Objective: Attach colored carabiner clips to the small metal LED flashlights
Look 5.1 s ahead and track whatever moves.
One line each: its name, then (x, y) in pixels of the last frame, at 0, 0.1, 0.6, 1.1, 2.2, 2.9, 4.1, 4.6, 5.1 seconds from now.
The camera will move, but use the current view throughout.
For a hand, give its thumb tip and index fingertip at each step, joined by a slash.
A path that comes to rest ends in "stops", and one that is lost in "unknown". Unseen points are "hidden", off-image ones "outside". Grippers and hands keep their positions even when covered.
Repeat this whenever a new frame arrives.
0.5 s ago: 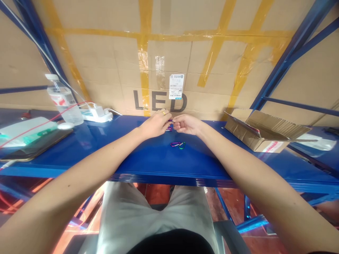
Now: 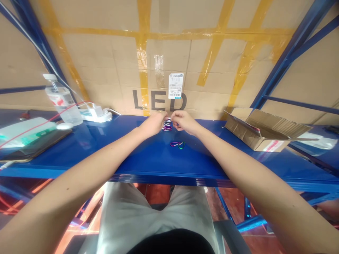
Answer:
purple mini LED flashlight: (169, 118) (169, 118) (170, 118) (162, 113) (166, 117) (164, 114) (165, 113) (163, 113) (162, 113)
purple carabiner clip: (175, 144) (175, 144) (175, 144) (175, 144) (172, 119) (170, 118) hidden hidden hidden
left hand: (166, 118)/(167, 122) (165, 118)/(167, 122) (163, 120)/(167, 121) (162, 114)/(162, 113) (170, 119)/(168, 121) (165, 116)/(164, 118) stops
right hand: (171, 121)/(174, 120) (171, 122)/(175, 120) (171, 120)/(177, 117) (172, 129)/(173, 129) (171, 127)/(172, 121) (166, 121)/(168, 121) (169, 119)/(167, 122) (169, 123)/(166, 121) (169, 126)/(168, 125)

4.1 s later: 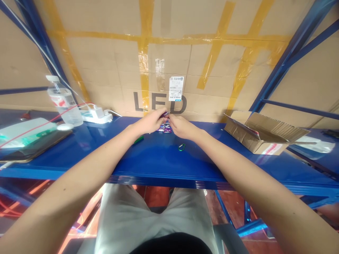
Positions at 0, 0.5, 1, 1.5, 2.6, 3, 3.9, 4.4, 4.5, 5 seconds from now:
purple mini LED flashlight: (165, 115) (163, 115) (162, 115) (165, 117) (166, 120) (162, 118) (157, 119) (163, 120) stops
left hand: (164, 119)/(164, 119) (166, 120)/(164, 120) (168, 121)/(164, 118) (165, 118)/(163, 121) (164, 120)/(167, 122) (162, 118)/(165, 118) (159, 124)/(159, 120) (167, 125)/(168, 122) (168, 126)/(169, 123) (150, 94)/(169, 109)
right hand: (169, 121)/(167, 123) (169, 125)/(166, 123) (169, 128)/(168, 127) (171, 123)/(170, 122) (172, 124)/(166, 123) (173, 120)/(172, 121) (179, 140)/(182, 137) (164, 127)/(164, 126) (166, 126)/(165, 127) (165, 123)/(166, 126)

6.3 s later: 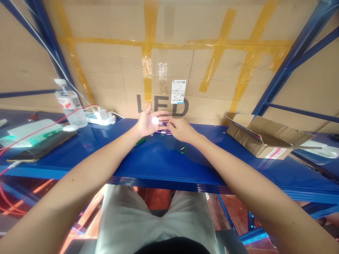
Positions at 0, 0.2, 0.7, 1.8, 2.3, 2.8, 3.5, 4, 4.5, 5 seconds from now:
purple mini LED flashlight: (164, 123) (164, 124) (164, 124) (164, 124) (164, 124) (165, 124) (166, 124) (166, 123) (168, 122) (167, 130)
left hand: (149, 102)/(168, 113) (149, 102)/(168, 112) (150, 102)/(169, 112) (151, 102)/(169, 113) (151, 102)/(169, 113) (151, 102)/(170, 113) (151, 103)/(170, 113) (149, 101)/(169, 112) (154, 99)/(169, 113) (160, 131)/(161, 130)
right hand: (169, 123)/(166, 130) (168, 123)/(165, 130) (168, 123)/(166, 130) (168, 123)/(164, 129) (168, 123)/(166, 131) (169, 124)/(160, 120) (171, 124)/(161, 120) (171, 123)/(162, 122) (171, 123)/(171, 128) (174, 132)/(171, 130)

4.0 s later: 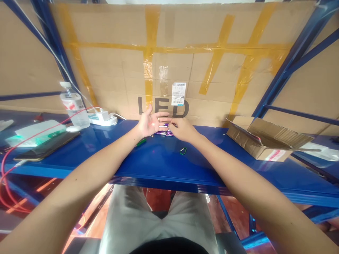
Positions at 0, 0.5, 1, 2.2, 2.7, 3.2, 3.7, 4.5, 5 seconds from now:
purple mini LED flashlight: (166, 125) (169, 124) (167, 131) (159, 134) stops
green mini LED flashlight: (141, 143) (141, 143) (141, 143) (139, 145) (165, 129) (166, 135) stops
left hand: (150, 103)/(170, 114) (155, 102)/(169, 115) (161, 132)/(162, 131) (147, 147)/(143, 142) (167, 130)/(163, 126) (147, 139)/(147, 136) (147, 139)/(147, 137) (148, 138)/(148, 137) (158, 139)/(159, 140)
right hand: (171, 125)/(163, 124) (172, 124)/(171, 130) (175, 134)/(172, 132) (174, 132)/(174, 134) (161, 134)/(163, 136) (166, 141)/(165, 140) (164, 141)/(165, 140) (165, 141)/(165, 140) (167, 140)/(167, 139)

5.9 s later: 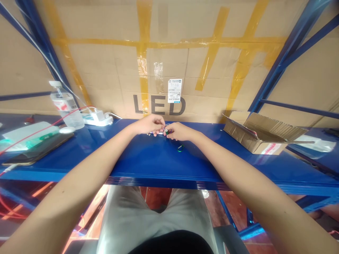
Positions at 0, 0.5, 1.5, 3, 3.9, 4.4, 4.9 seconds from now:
left hand: (163, 130)/(164, 128) (164, 127)/(163, 124) (166, 129)/(166, 128) (157, 125)/(161, 126) (156, 126)/(160, 127) (161, 139)/(164, 137) (167, 141)/(166, 139)
right hand: (169, 137)/(166, 138) (170, 131)/(167, 133) (168, 129)/(165, 131) (162, 139)/(161, 138) (161, 135)/(167, 137) (167, 135)/(167, 131) (170, 131)/(172, 129)

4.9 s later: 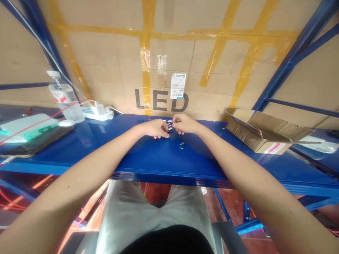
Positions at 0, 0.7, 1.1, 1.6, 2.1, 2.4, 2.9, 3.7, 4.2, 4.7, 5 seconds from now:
green mini LED flashlight: (173, 126) (176, 127) (176, 127) (176, 128) (177, 128) (177, 128) (177, 124) (166, 133) (168, 131) (169, 128) (171, 127)
left hand: (169, 137)/(168, 135) (175, 128)/(176, 129) (174, 128)/(175, 129) (175, 129)/(175, 131) (175, 130)/(176, 132) (176, 129)/(175, 132) (163, 117)/(166, 118) (149, 134)/(150, 133) (153, 137)/(154, 135) (163, 127)/(163, 125) (170, 125)/(170, 126)
right hand: (171, 127)/(174, 125) (178, 133)/(173, 129) (177, 133)/(173, 129) (177, 133)/(172, 128) (177, 133)/(173, 129) (178, 133)/(173, 128) (176, 126)/(173, 123) (165, 137)/(161, 138) (168, 135)/(166, 135) (170, 133)/(168, 130) (171, 133)/(168, 128)

